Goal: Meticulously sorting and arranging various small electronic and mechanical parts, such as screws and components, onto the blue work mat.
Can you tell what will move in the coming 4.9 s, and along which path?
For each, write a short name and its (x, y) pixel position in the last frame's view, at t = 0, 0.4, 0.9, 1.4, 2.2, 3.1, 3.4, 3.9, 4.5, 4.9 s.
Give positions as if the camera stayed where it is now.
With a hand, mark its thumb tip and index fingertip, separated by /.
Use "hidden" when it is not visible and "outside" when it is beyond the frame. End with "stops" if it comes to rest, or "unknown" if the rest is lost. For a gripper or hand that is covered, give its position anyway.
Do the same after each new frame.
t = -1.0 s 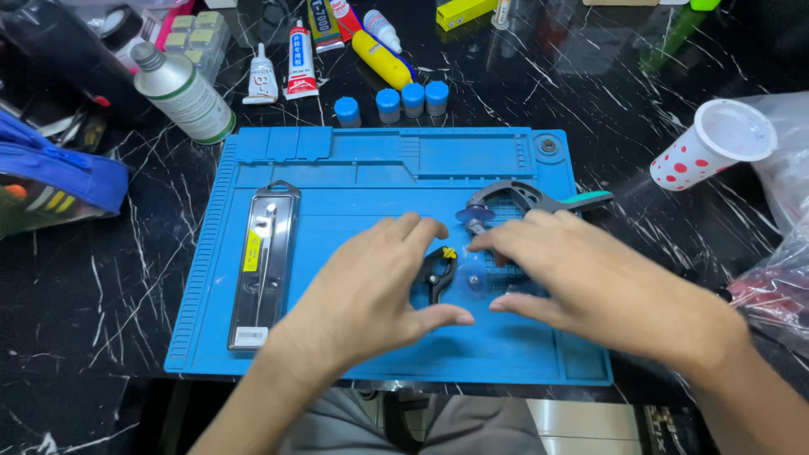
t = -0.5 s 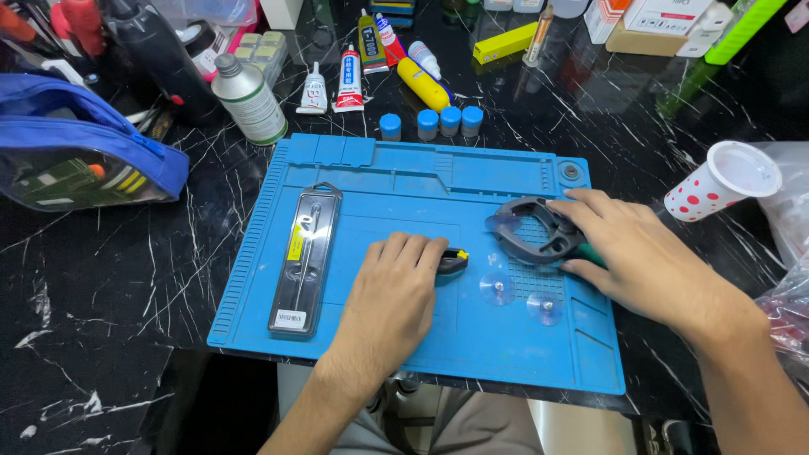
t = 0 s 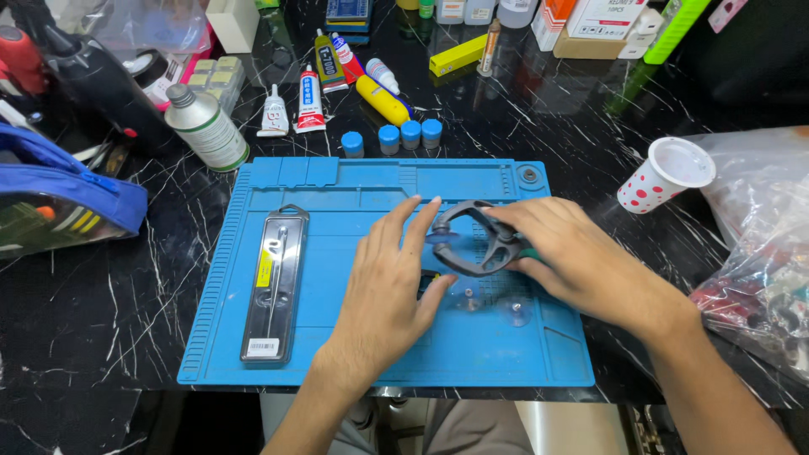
black suction pliers with teal handle: (494, 240) (504, 194) (510, 128) (503, 132) (503, 132) (507, 78) (514, 77) stops
black and yellow spring clamp: (429, 279) (429, 279) (429, 279) (429, 279) (429, 279) (429, 279) (429, 279) (424, 271) (547, 301) (561, 261)
clear suction cup: (469, 298) (469, 298) (469, 298) (469, 298) (469, 298) (469, 298) (469, 298) (471, 299) (474, 301) (496, 247)
clear suction cup: (517, 310) (517, 310) (517, 310) (517, 310) (517, 310) (517, 310) (517, 310) (516, 307) (515, 305) (525, 266)
orange and white flux syringe: (489, 48) (489, 48) (489, 48) (487, 40) (400, 47) (393, 97) (389, 165) (346, 231) (451, 277) (465, 226)
left hand: (453, 284)/(439, 209) (459, 261)/(439, 186) (467, 208)/(461, 150) (446, 163)/(443, 127) (381, 74)/(384, 45) (398, 142)/(386, 138) (404, 204)/(402, 177) (389, 222)/(386, 227) (475, 305)/(472, 296) (496, 249)/(486, 255)
right hand: (512, 275)/(485, 221) (535, 224)/(502, 157) (529, 164)/(530, 113) (475, 63)/(488, 39) (413, 74)/(411, 67) (510, 112)/(523, 69) (462, 171)/(456, 146) (424, 298)/(417, 269) (520, 329)/(536, 300) (528, 262)/(541, 256)

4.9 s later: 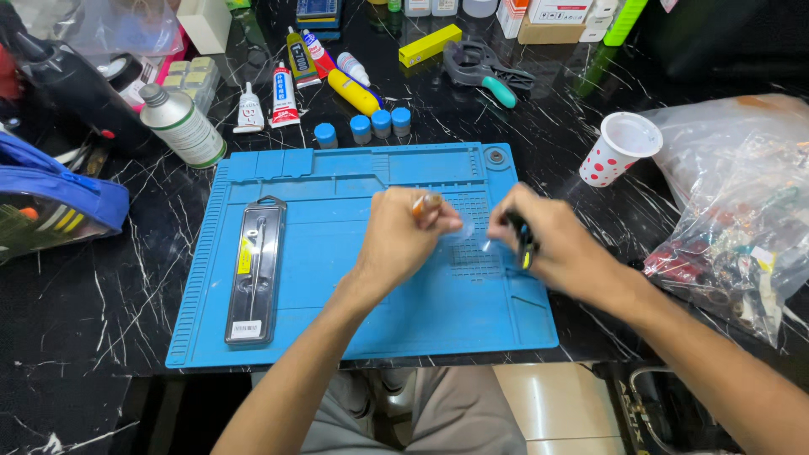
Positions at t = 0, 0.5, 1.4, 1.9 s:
black and yellow spring clamp: (521, 236) (515, 122) (481, 114) (458, 108)
clear suction cup: (489, 244) (486, 194) (482, 131) (482, 131)
orange and white flux syringe: (425, 206) (481, 104) (401, 105) (355, 39)
left hand: (462, 230)/(452, 236) (483, 129)/(477, 134) (444, 160)/(434, 132) (391, 86)/(394, 71)
right hand: (490, 239)/(501, 232) (519, 128)/(533, 98) (448, 73)/(442, 86) (380, 38)/(378, 27)

